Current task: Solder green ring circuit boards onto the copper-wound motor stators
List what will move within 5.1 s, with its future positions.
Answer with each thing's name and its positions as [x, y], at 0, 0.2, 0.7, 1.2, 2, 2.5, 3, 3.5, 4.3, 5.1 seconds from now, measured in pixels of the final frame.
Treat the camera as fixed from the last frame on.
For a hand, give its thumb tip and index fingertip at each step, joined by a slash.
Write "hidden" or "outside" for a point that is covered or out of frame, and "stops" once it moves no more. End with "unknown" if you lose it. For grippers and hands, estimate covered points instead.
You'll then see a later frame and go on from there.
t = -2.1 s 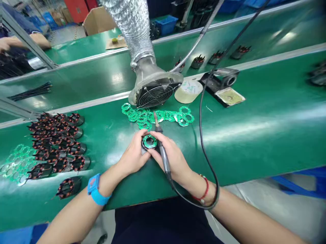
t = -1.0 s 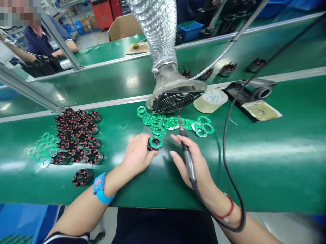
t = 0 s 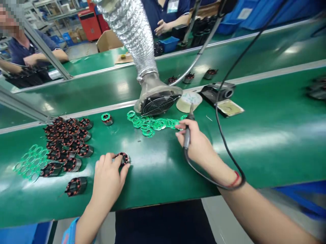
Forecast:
soldering iron: [187, 132] [182, 130] [180, 144] [177, 148] [164, 154] [188, 167] [205, 172] [204, 173] [200, 178] [200, 179]
copper-wound motor stator: [123, 161] [141, 155] [144, 154] [140, 155] [134, 146] [142, 153] [145, 153] stops
green ring circuit board: hidden [178, 127] [172, 141] [166, 149] [156, 154] [157, 147] stops
left hand: [127, 164]/[123, 157] [127, 159]/[129, 147] [147, 160]/[146, 146] [139, 159]/[146, 150] [139, 150]/[137, 137] [144, 159]/[148, 145] stops
right hand: [177, 134]/[178, 124] [177, 132]/[174, 121] [173, 147]/[169, 134] [169, 151]/[166, 139] [154, 159]/[155, 145] [168, 156]/[164, 144] [179, 162]/[177, 160] [180, 163]/[178, 159] [176, 166]/[174, 164] [176, 166]/[175, 165]

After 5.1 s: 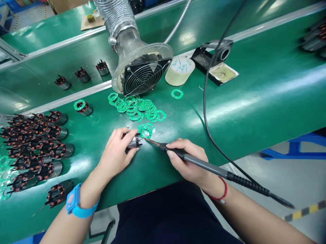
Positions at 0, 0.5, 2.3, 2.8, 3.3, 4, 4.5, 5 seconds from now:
soldering iron: [196, 161] [200, 163] hidden hidden [193, 105] [190, 104] [200, 101] [195, 107]
copper-wound motor stator: [134, 141] [134, 141] [143, 141] stops
bunch of three copper-wound stators: [83, 75] [83, 75] [83, 75] [41, 65] [66, 61] [84, 63] [73, 79] [61, 96]
left hand: [135, 146]/[139, 132] [135, 146]/[138, 131] [34, 83]/[26, 82] [40, 85]/[35, 84] [73, 82]/[61, 63] [91, 71]/[87, 68] unknown

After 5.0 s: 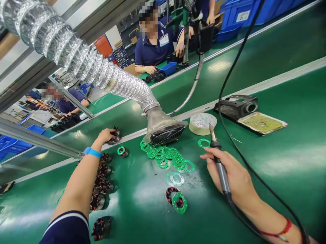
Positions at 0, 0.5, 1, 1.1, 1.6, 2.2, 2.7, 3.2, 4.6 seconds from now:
soldering iron: [221, 169] [220, 178] [192, 211] [198, 214] [197, 198] [194, 211] [202, 219] [207, 220] [181, 224]
green ring circuit board: [179, 203] [179, 203] [180, 202] [179, 203] [183, 191] [180, 194] [180, 197] [180, 194] hidden
bunch of three copper-wound stators: [114, 144] [105, 156] stops
right hand: [207, 159]/[202, 149] [200, 165]/[195, 156] [179, 203]/[178, 184] [179, 203]/[178, 184] [183, 199]/[177, 176] [180, 201]/[175, 183] [192, 204]/[183, 186] [193, 203]/[188, 189] [174, 216]/[158, 198]

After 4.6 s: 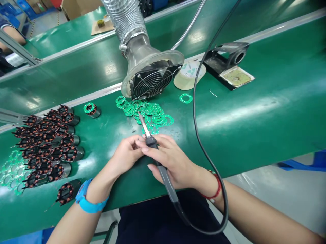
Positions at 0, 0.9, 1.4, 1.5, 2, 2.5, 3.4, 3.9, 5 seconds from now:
soldering iron: [162, 169] [219, 158] [194, 156] [188, 156] [172, 151] [168, 157] [185, 158] [197, 158] hidden
copper-wound motor stator: [145, 147] [153, 149] [153, 149] [152, 149] [150, 145] [151, 149] [151, 149] [152, 149] [149, 146]
left hand: [154, 147]/[145, 149] [142, 142]/[141, 147] [142, 143]/[141, 147] [142, 143]/[140, 147] [146, 149]/[145, 149] [146, 147]/[145, 149] [140, 147]/[140, 150] stops
right hand: [152, 164]/[139, 150] [192, 154]/[178, 143] unknown

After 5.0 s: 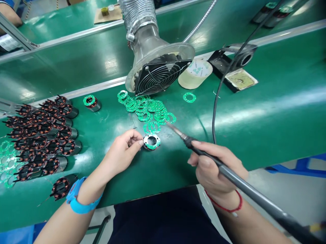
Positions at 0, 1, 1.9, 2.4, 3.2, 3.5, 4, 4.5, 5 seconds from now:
soldering iron: hidden [219, 163] [171, 162] [214, 164] [186, 156] [173, 156] [173, 160] [181, 156] [234, 103]
copper-wound motor stator: [151, 143] [151, 144] [151, 143] [152, 143] [151, 143] [151, 143] [155, 148] [159, 145] [160, 145]
green ring circuit board: [152, 140] [152, 140] [151, 142] [152, 141] [152, 141] [151, 141] [157, 148] [161, 143] [161, 143]
left hand: [142, 142]/[142, 144] [140, 141]/[141, 144] [143, 142]/[145, 144] [140, 140]/[140, 144] [139, 139]/[140, 143] [140, 139]/[140, 143] [141, 143]/[142, 147] [144, 136]/[146, 129] [136, 134]/[139, 127]

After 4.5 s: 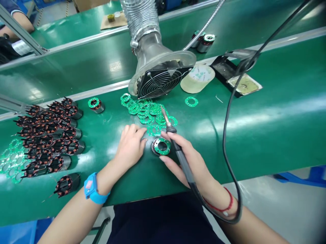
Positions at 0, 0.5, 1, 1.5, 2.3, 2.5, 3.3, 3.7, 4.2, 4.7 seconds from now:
soldering iron: [182, 159] [237, 108] [228, 89] [204, 144] [233, 182] [234, 186] [237, 182] stops
left hand: [145, 138]/[147, 132] [137, 136]/[141, 129] [138, 147]/[129, 135] [144, 144]/[141, 141] [146, 145]/[146, 149] [146, 145]/[146, 149] [149, 143]/[149, 148] [151, 143]/[152, 147] [152, 140]/[156, 142] [152, 139]/[156, 129]
right hand: [165, 154]/[168, 134] [224, 111]/[219, 102] [221, 94]/[218, 89] [183, 142]/[186, 132] [200, 170]/[196, 158] [197, 172]/[190, 165] [200, 170]/[196, 159] [197, 168]/[193, 158] [202, 167]/[199, 156] [200, 167]/[197, 158]

